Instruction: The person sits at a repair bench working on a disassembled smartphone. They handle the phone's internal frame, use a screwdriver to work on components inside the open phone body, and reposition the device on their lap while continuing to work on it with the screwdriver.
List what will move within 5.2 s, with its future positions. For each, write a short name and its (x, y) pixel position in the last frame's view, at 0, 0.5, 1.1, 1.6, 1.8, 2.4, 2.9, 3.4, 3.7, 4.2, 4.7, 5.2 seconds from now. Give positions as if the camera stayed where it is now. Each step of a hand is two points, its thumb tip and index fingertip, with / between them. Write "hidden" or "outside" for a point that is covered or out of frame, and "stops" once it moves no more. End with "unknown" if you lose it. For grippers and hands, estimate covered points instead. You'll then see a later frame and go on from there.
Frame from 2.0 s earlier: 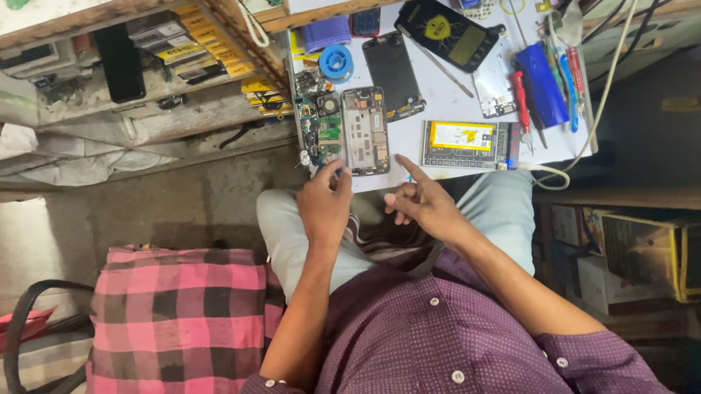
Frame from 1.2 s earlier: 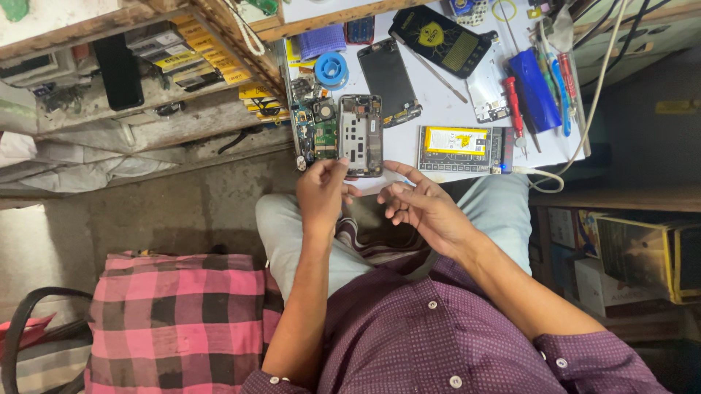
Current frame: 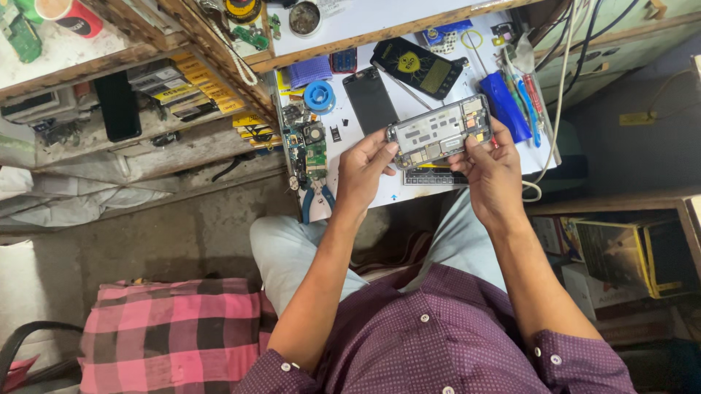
open smartphone frame: (440, 131) (439, 135) (434, 137) (429, 141) (432, 144) (429, 153) (438, 158) (437, 162) (442, 172) (443, 176) (393, 183) (387, 191)
left hand: (399, 135)/(402, 117) (396, 134)/(401, 117) (389, 137)/(397, 120) (383, 143)/(384, 120) (381, 145)/(383, 131) (376, 153)/(373, 151) (385, 157)/(384, 162) (358, 148)/(370, 154) (326, 144)/(338, 156) (392, 192)/(390, 188) (378, 196)/(369, 178) (367, 183)/(356, 171)
right hand: (463, 119)/(472, 91) (461, 126)/(470, 96) (457, 128)/(461, 101) (454, 132)/(459, 101) (453, 137)/(463, 102) (445, 147)/(471, 103) (438, 150)/(482, 103) (437, 159)/(474, 111) (444, 169)/(475, 122) (443, 174)/(477, 125) (476, 114)/(495, 82) (482, 82)/(506, 79)

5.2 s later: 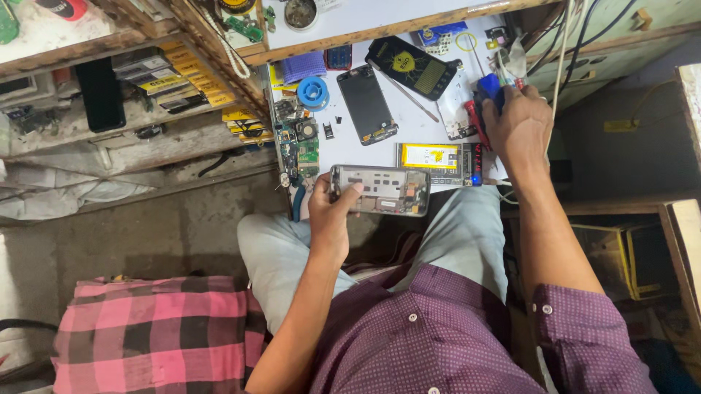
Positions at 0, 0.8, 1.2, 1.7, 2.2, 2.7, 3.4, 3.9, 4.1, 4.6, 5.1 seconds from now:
open smartphone frame: (379, 190) (371, 200) (366, 196) (372, 195) (378, 197) (376, 204) (354, 196) stops
large blue-handled screwdriver: (492, 98) (535, 152) (534, 156) (528, 146) (518, 141) (493, 208) (451, 238) (445, 232) stops
left hand: (359, 182)/(348, 169) (366, 183)/(373, 170) (363, 187)/(369, 168) (373, 190)/(380, 169) (379, 191)/(388, 171) (379, 194)/(377, 170) (358, 191)/(359, 156) (362, 189)/(367, 151) stops
right hand: (476, 84)/(499, 83) (547, 119)/(516, 118) (556, 129)/(519, 123) (528, 114)/(512, 112) (504, 127)/(513, 109) (501, 188)/(485, 180) (434, 242)/(447, 220) (430, 237)/(447, 212) stops

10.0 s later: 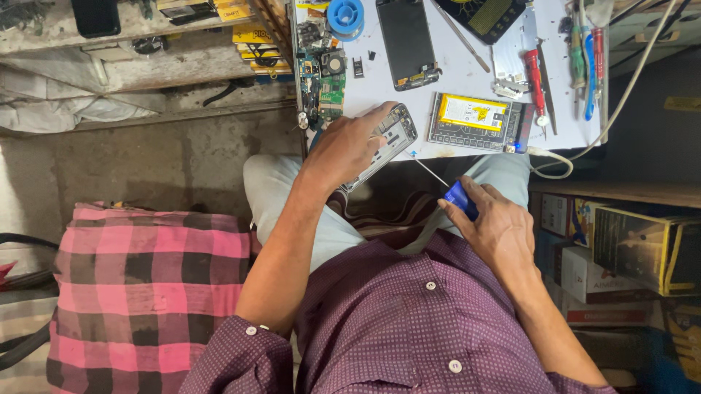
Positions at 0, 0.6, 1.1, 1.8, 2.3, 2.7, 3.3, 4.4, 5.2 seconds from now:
open smartphone frame: (376, 146) (375, 146) (376, 147) (376, 147) (377, 147) (376, 148) (376, 147) (378, 148) (421, 161)
large blue-handled screwdriver: (464, 201) (467, 202) (466, 202) (465, 202) (466, 203) (460, 210) (453, 214) (463, 209) (497, 178)
left hand: (381, 143)/(392, 100) (380, 143)/(390, 102) (380, 143)/(390, 102) (381, 143)/(391, 101) (380, 142)/(392, 100) (377, 146)/(389, 105) (380, 143)/(390, 101) (383, 140)/(389, 100) (372, 140)/(388, 129)
right hand: (442, 204)/(464, 177) (445, 204)/(468, 179) (445, 204)/(468, 178) (444, 204)/(466, 178) (443, 205)/(466, 179) (440, 209)/(460, 183) (433, 217)/(453, 187) (443, 213)/(462, 187) (468, 170)/(485, 147)

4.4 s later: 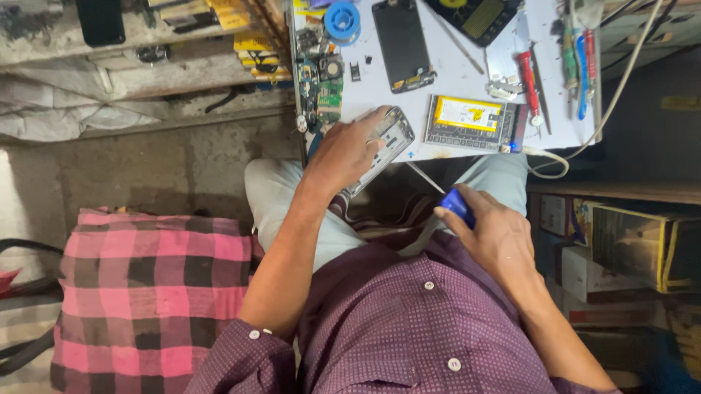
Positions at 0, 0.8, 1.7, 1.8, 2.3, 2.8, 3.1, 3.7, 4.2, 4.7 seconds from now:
open smartphone frame: (377, 150) (419, 163) (384, 163) stops
large blue-handled screwdriver: (461, 210) (494, 178) (445, 213) (439, 216) (425, 214) (422, 213) (425, 214) stops
left hand: (381, 142)/(386, 103) (370, 142)/(386, 132) (359, 186)/(356, 156) (359, 187)/(355, 158) (362, 189)/(359, 162) stops
right hand: (442, 213)/(460, 188) (465, 171)/(482, 149) (430, 217)/(432, 192) (423, 221)/(428, 195) (406, 218)/(418, 190) (402, 217)/(415, 190) (405, 217)/(418, 191) (404, 219)/(418, 192) (405, 218)/(418, 192) (409, 213)/(423, 189)

